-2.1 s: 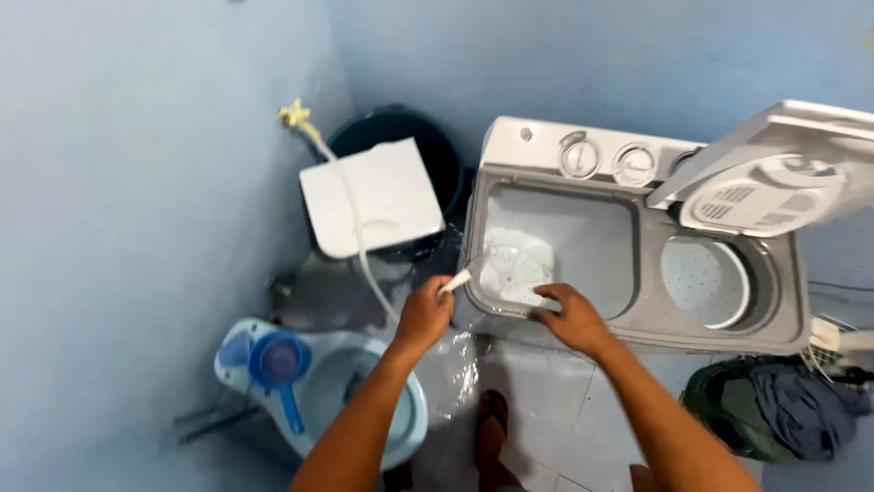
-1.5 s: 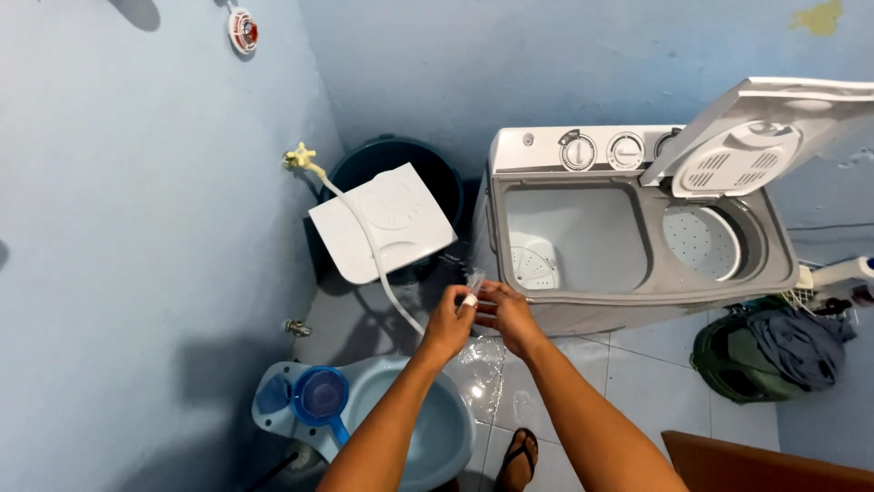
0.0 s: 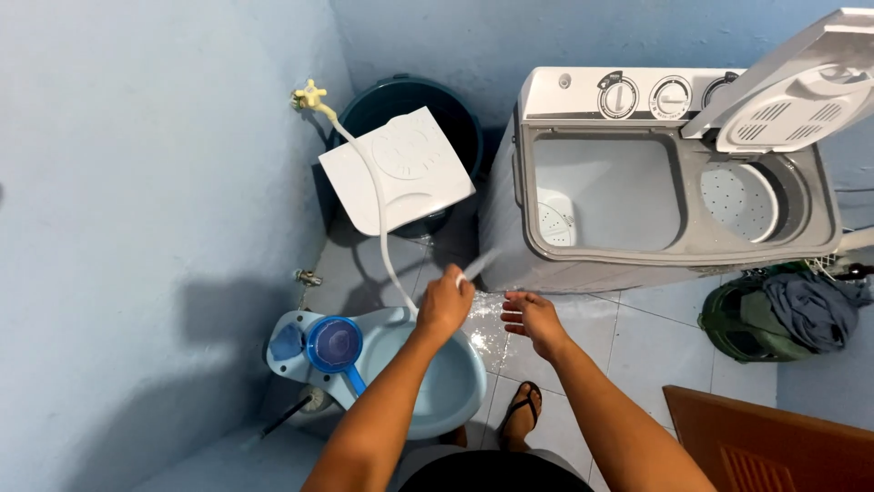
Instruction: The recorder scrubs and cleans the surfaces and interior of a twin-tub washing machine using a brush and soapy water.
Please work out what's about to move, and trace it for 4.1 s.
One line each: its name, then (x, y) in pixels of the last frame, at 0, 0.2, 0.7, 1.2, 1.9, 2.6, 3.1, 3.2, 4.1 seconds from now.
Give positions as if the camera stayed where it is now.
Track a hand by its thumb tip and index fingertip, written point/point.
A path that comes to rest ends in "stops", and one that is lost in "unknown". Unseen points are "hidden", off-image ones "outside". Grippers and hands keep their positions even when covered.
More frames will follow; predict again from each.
white water hose: (384, 246) (384, 246) (384, 233) (384, 241) (373, 239) (373, 244) (419, 236) (434, 224) (449, 215)
left hand: (466, 280)/(460, 277) (468, 254)/(460, 248) (466, 215)/(459, 216) (456, 241)/(449, 241) (443, 276)/(433, 274) (480, 280)/(473, 276) (576, 264)/(561, 255) (576, 252)/(561, 252) (559, 226)/(549, 230)
right hand: (517, 296)/(507, 296) (517, 295)/(506, 293) (514, 288)/(503, 287) (508, 290)/(498, 288) (506, 302)/(497, 298) (519, 300)/(517, 299) (576, 252)/(573, 242) (583, 265)/(582, 246) (578, 242)/(590, 234)

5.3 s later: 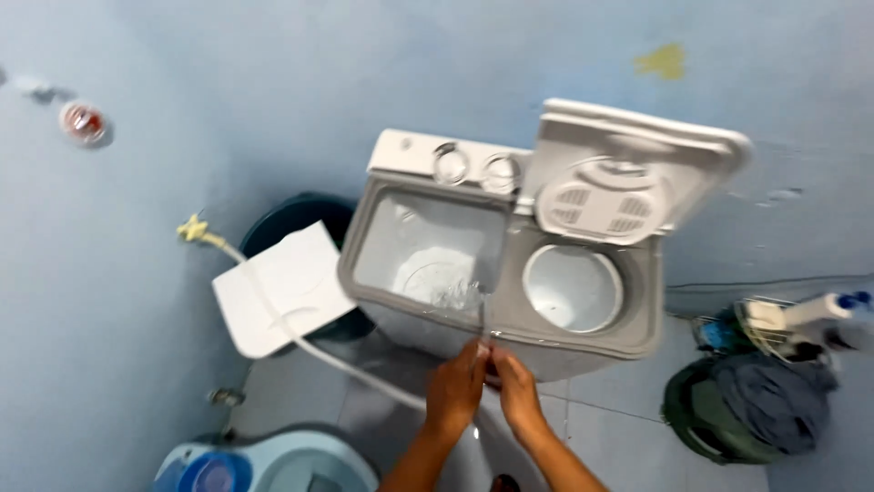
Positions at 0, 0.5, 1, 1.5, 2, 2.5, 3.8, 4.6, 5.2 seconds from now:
white water hose: (321, 355) (355, 351) (354, 380) (356, 396) (364, 395) (359, 392) (330, 398) (319, 376) (341, 356)
left hand: (484, 355)/(486, 343) (581, 457)/(573, 410) outside/(535, 471) outside/(505, 486) outside/(511, 484) outside/(509, 477) (455, 453)/(439, 451) (444, 433)/(428, 436) (462, 369)/(447, 385)
right hand: (501, 354)/(483, 349) (578, 416)/(558, 404) (594, 449)/(581, 432) (599, 439)/(589, 428) (592, 446)/(583, 444) (595, 428)/(587, 423) (520, 353)/(512, 342) (488, 331)/(479, 326) (487, 303)/(472, 302)

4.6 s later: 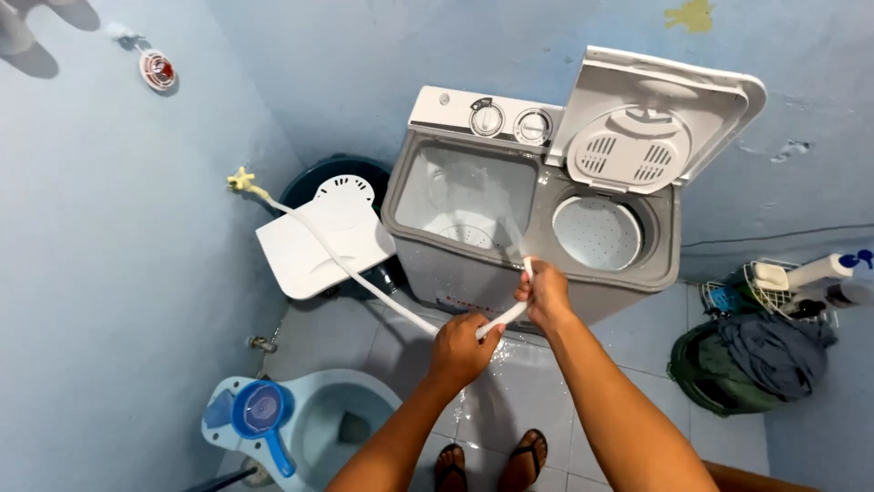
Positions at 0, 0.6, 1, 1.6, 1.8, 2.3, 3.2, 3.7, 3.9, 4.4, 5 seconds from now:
white water hose: (382, 297) (389, 287) (396, 284) (401, 301) (394, 276) (416, 225) (390, 228) (333, 228) stops
yellow cross-shaped tap handle: (240, 179) (240, 179) (240, 179) (240, 179) (240, 179) (240, 179) (240, 179) (240, 179) (240, 179) (223, 187) (223, 167)
left hand: (502, 329)/(486, 335) (516, 281)/(501, 297) (503, 266)/(489, 271) (379, 277)/(371, 277) (371, 241)/(365, 243) (394, 176)/(387, 170) (419, 178)/(418, 168) (261, 177)/(257, 175) (225, 197)/(220, 195) (231, 211)/(227, 211) (257, 184)/(255, 183)
right hand: (533, 262)/(524, 259) (534, 236)/(519, 238) (498, 217)/(485, 221) (497, 178)/(487, 186) (493, 183)/(490, 188) (500, 196)/(500, 194) (409, 155)/(404, 157) (268, 174)/(269, 172) (227, 182)/(230, 170) (220, 197)/(240, 187) (273, 164)/(272, 173)

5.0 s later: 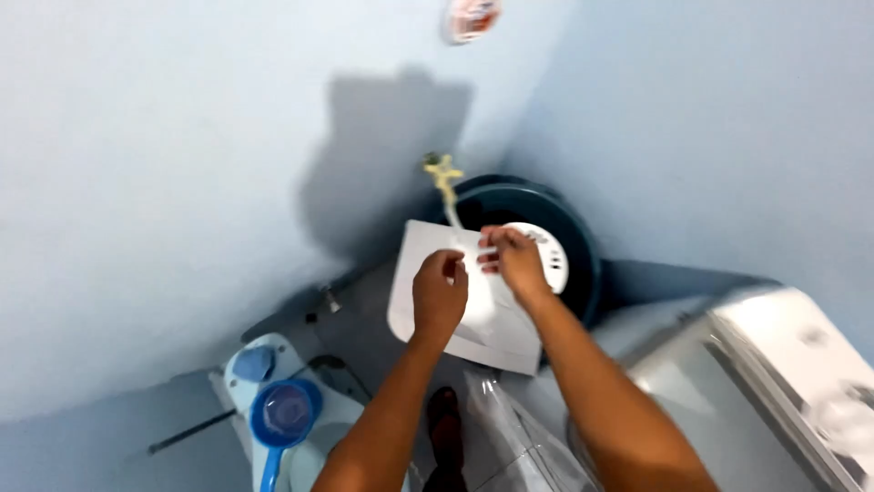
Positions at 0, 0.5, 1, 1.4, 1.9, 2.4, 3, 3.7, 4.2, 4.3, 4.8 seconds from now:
left hand: (463, 267)/(460, 260) outside outside outside outside outside outside outside outside outside outside
right hand: (495, 235)/(482, 237) outside outside outside outside outside outside outside outside outside outside

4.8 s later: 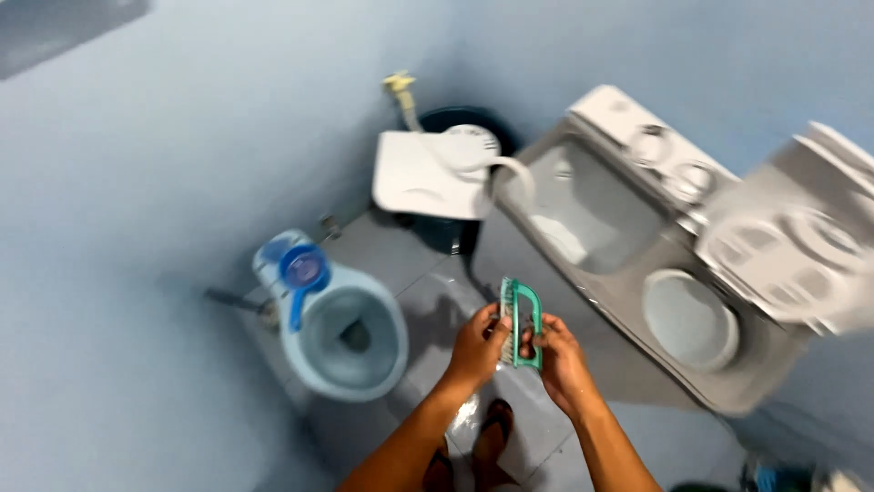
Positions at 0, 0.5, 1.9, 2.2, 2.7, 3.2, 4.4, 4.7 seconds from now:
blue plastic water dipper: (303, 271) (303, 271) (350, 170) (400, 168) (520, 180) (565, 171) (535, 115) (537, 123)
green scrub brush: (520, 325) (466, 230) (399, 221) (476, 220) (551, 225) (630, 239) (593, 241) (594, 243)
left hand: (508, 321)/(505, 306) (439, 230)/(443, 233) (377, 231)/(374, 236) (433, 235)/(425, 242) (520, 235)/(509, 239) (539, 227)/(525, 233) (503, 198)/(487, 206) (505, 204)/(488, 213)
right hand: (537, 335)/(531, 318) (472, 217)/(466, 228) (398, 226)/(402, 214) (475, 227)/(475, 221) (553, 232)/(561, 215) (604, 241)/(634, 241) (578, 243)/(604, 242) (580, 251)/(612, 241)

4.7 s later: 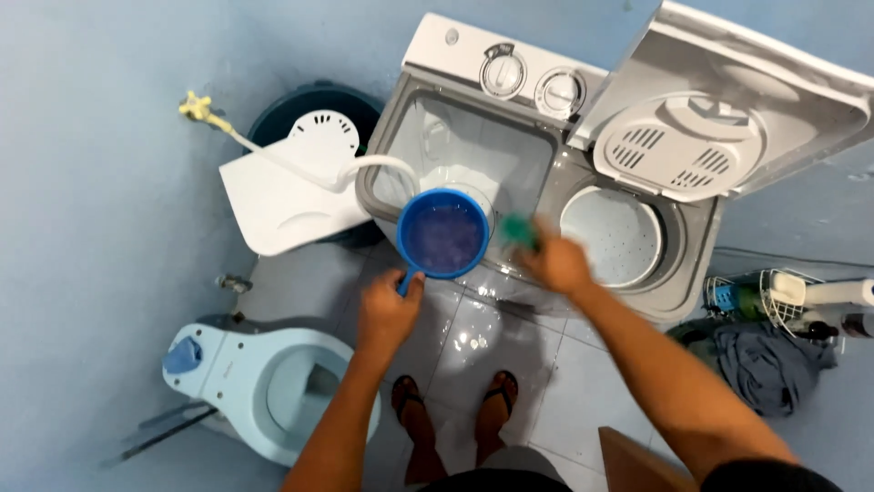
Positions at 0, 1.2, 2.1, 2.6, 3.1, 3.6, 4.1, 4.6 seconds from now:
blue plastic water dipper: (442, 234) (469, 238) (468, 222) (465, 227) (459, 226) (434, 253) (468, 260) (447, 272)
green scrub brush: (519, 232) (479, 226) (542, 200) (567, 170) (545, 198) (549, 251) (463, 254) (525, 225)
left hand: (423, 274)/(410, 293) (453, 274)/(440, 284) (446, 259)/(431, 271) (445, 262)/(429, 270) (440, 271)/(426, 291) (420, 297)/(407, 314) (459, 303)/(448, 310) (436, 319)/(430, 333)
right hand: (515, 252)/(531, 218) (471, 251)/(478, 206) (530, 215)/(549, 186) (550, 180)/(575, 156) (541, 208)/(560, 185) (535, 255)/(538, 237) (480, 273)/(459, 239) (513, 250)/(512, 218)

